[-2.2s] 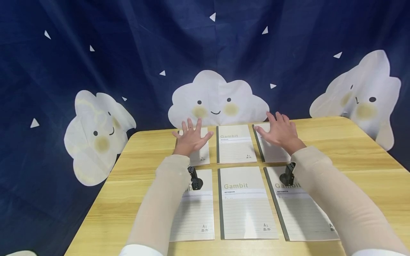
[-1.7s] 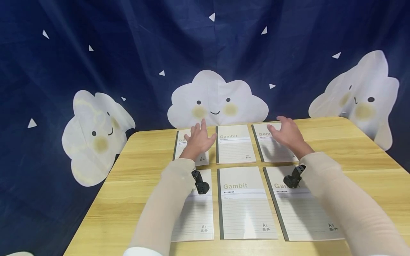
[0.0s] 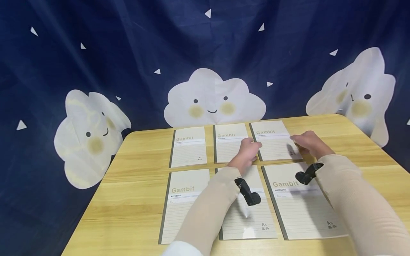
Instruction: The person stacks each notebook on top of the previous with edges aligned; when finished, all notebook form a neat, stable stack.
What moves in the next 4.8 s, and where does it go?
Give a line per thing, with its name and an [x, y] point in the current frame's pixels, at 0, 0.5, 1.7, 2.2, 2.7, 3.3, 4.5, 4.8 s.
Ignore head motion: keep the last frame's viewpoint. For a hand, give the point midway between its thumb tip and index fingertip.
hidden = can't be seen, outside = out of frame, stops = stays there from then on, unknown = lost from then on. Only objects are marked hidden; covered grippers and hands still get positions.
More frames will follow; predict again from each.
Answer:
left hand: [257, 142] [261, 145] [264, 146] [260, 147] [258, 149] [259, 148] stops

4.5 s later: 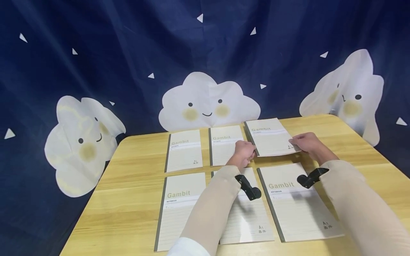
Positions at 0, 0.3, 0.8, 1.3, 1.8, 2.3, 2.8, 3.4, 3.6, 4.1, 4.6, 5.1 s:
white Gambit notebook: [270, 137] [270, 136] [265, 133] [256, 131] [244, 134] [235, 137] [230, 140] [229, 142] stops
left hand: [252, 148] [253, 148] [246, 143] [237, 142] [225, 144] [216, 147] [211, 149] [207, 154] [209, 155] [210, 156] stops
right hand: [291, 140] [290, 140] [284, 139] [274, 137] [262, 140] [253, 143] [247, 148] [246, 147] [246, 147] [245, 149] stops

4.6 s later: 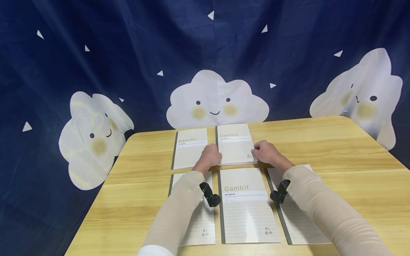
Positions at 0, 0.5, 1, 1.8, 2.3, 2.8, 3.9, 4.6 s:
left hand: [217, 157] [217, 157] [217, 157] [217, 157] [217, 157] [217, 157] [215, 162] [216, 173]
right hand: [252, 152] [252, 152] [252, 152] [252, 151] [252, 151] [252, 151] [258, 158] [262, 173]

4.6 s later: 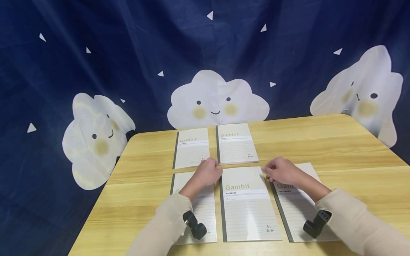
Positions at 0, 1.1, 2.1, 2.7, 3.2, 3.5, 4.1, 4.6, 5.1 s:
left hand: [216, 172] [220, 187] [215, 188] [215, 188] [215, 188] [215, 189] [217, 189] stops
right hand: [262, 172] [266, 195] [269, 192] [272, 189] [271, 190] [270, 189] [268, 191] [270, 189] [273, 186]

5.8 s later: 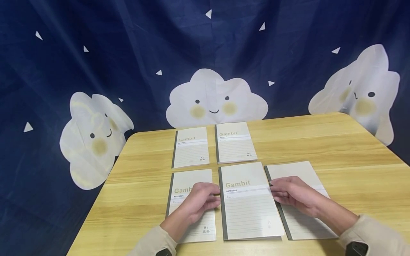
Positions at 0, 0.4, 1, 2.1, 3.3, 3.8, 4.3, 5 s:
white Gambit notebook: [249, 198] [249, 199] [250, 197] [247, 196] [246, 183] [244, 168] [241, 159] [238, 149]
left hand: [220, 192] [219, 190] [222, 190] [221, 187] [219, 175] [219, 160] [218, 153] [217, 146]
right hand: [269, 187] [269, 187] [267, 188] [267, 188] [266, 171] [264, 157] [259, 149] [255, 141]

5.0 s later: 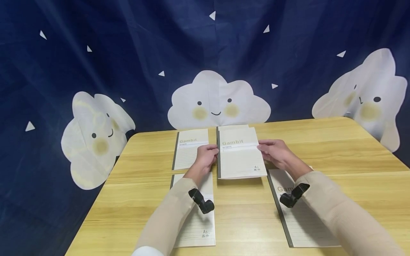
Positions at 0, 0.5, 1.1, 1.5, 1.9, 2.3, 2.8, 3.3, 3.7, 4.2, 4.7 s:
white Gambit notebook: [240, 151] [237, 146] stops
left hand: [218, 148] [216, 142] [216, 140] [217, 141] [220, 143] [221, 145] [220, 141] [220, 142] [222, 141] [233, 144] [250, 158]
right hand: [257, 144] [254, 140] [251, 137] [252, 138] [251, 138] [251, 139] [250, 140] [249, 140] [254, 138] [268, 139] [282, 143]

